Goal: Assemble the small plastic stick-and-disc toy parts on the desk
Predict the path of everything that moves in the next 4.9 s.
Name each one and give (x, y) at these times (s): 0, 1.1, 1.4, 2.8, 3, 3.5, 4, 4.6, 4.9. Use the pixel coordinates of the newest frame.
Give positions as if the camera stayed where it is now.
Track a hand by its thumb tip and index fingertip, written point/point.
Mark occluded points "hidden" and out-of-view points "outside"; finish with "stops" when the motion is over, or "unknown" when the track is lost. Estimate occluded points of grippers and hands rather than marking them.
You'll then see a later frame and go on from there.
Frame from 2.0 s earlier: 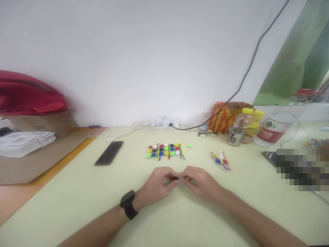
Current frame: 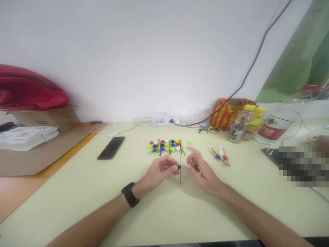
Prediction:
black stick-and-disc spinner: (179, 167) (180, 167) (180, 167) (181, 169) (185, 164) (211, 149) (213, 153) stops
right hand: (188, 165)/(189, 169) (186, 165)/(192, 178) (184, 169)/(186, 169) (183, 171)/(182, 172) (188, 166)/(188, 167) (210, 152)/(205, 147) (194, 155)/(193, 148) (201, 153)/(196, 156) (202, 152)/(195, 151)

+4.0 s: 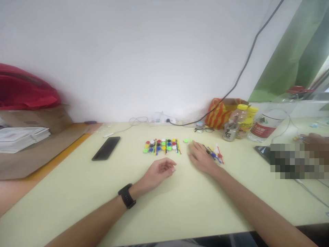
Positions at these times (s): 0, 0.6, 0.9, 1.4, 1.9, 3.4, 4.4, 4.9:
green plastic disc: (186, 141) (186, 141) (186, 141) (186, 141) (186, 141) (186, 141) (177, 175) (172, 167)
green plastic stick: hidden hidden hidden hidden hidden hidden (182, 171) (178, 165)
left hand: (177, 170)/(176, 168) (177, 171)/(176, 169) (177, 170)/(176, 169) (177, 171)/(176, 170) (177, 170)/(176, 171) (177, 169)/(176, 168) (178, 179)/(178, 176) (178, 172)/(177, 167)
right hand: (190, 154)/(188, 147) (196, 152)/(192, 155) (197, 151)/(191, 150) (195, 147)/(191, 147) (198, 146)/(194, 142) (194, 149)/(191, 149) (190, 170)/(192, 175) (184, 161)/(182, 162)

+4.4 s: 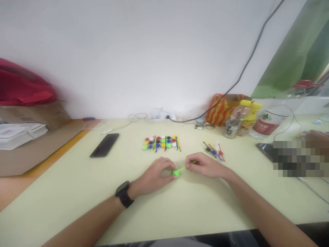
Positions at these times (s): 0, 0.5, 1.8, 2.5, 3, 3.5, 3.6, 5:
green plastic disc: (176, 173) (172, 165) (175, 163) (175, 163) (176, 165) stops
green plastic stick: (181, 169) (177, 163) (173, 170) (178, 169) (178, 171) (176, 168) stops
left hand: (177, 177)/(177, 174) (177, 170)/(177, 165) (175, 167)/(173, 164) (175, 165)/(172, 161) (177, 168)/(174, 164) (174, 165)/(173, 162) (174, 165)/(173, 162) (176, 168)/(174, 165)
right hand: (190, 167)/(191, 173) (183, 158)/(182, 160) (184, 160)/(182, 160) (186, 158)/(183, 153) (179, 165)/(181, 165) (185, 167)/(180, 153) (185, 166)/(181, 161) (178, 169)/(182, 170)

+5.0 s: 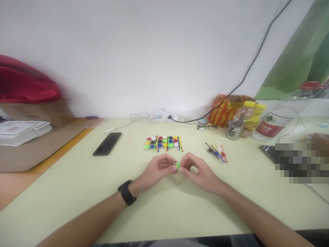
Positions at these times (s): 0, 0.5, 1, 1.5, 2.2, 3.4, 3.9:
right hand: (180, 169)/(184, 170) (186, 163)/(184, 161) (187, 159)/(194, 176) (181, 169)/(184, 171) (184, 167)/(180, 154) (180, 169)/(181, 168) (187, 163)/(193, 175)

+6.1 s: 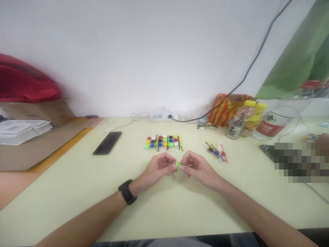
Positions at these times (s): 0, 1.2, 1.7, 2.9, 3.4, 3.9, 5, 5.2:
right hand: (179, 169)/(185, 166) (181, 165)/(181, 156) (190, 152)/(200, 171) (181, 165)/(185, 165) (185, 162)/(186, 145) (180, 167)/(186, 169) (179, 169)/(184, 171) (184, 160)/(187, 162)

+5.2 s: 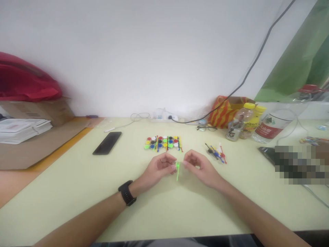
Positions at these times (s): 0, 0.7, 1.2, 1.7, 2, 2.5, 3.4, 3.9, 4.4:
black stick-and-disc spinner: (210, 152) (195, 157) (182, 173) stops
green plastic disc: (177, 165) (175, 165) (174, 172) stops
bunch of assembled colorful spinners: (219, 154) (199, 160) (189, 176) stops
clear plastic bag: hidden hidden hidden (187, 120) (185, 114) (179, 120) (181, 129) (184, 121) (182, 124)
left hand: (178, 167)/(177, 164) (173, 167)/(175, 164) (169, 168)/(179, 170) (167, 165)/(177, 168) (164, 158)/(173, 159) (175, 144)/(174, 145) (171, 144)/(168, 136) (175, 126)/(173, 125) (182, 124)/(181, 124)
right hand: (184, 161)/(187, 163) (195, 159)/(192, 158) (184, 167)/(181, 158) (186, 122)/(187, 122) (187, 117)/(187, 113) (190, 130)/(191, 126) (187, 149)/(189, 155) (198, 126)/(201, 119) (184, 119)/(186, 114)

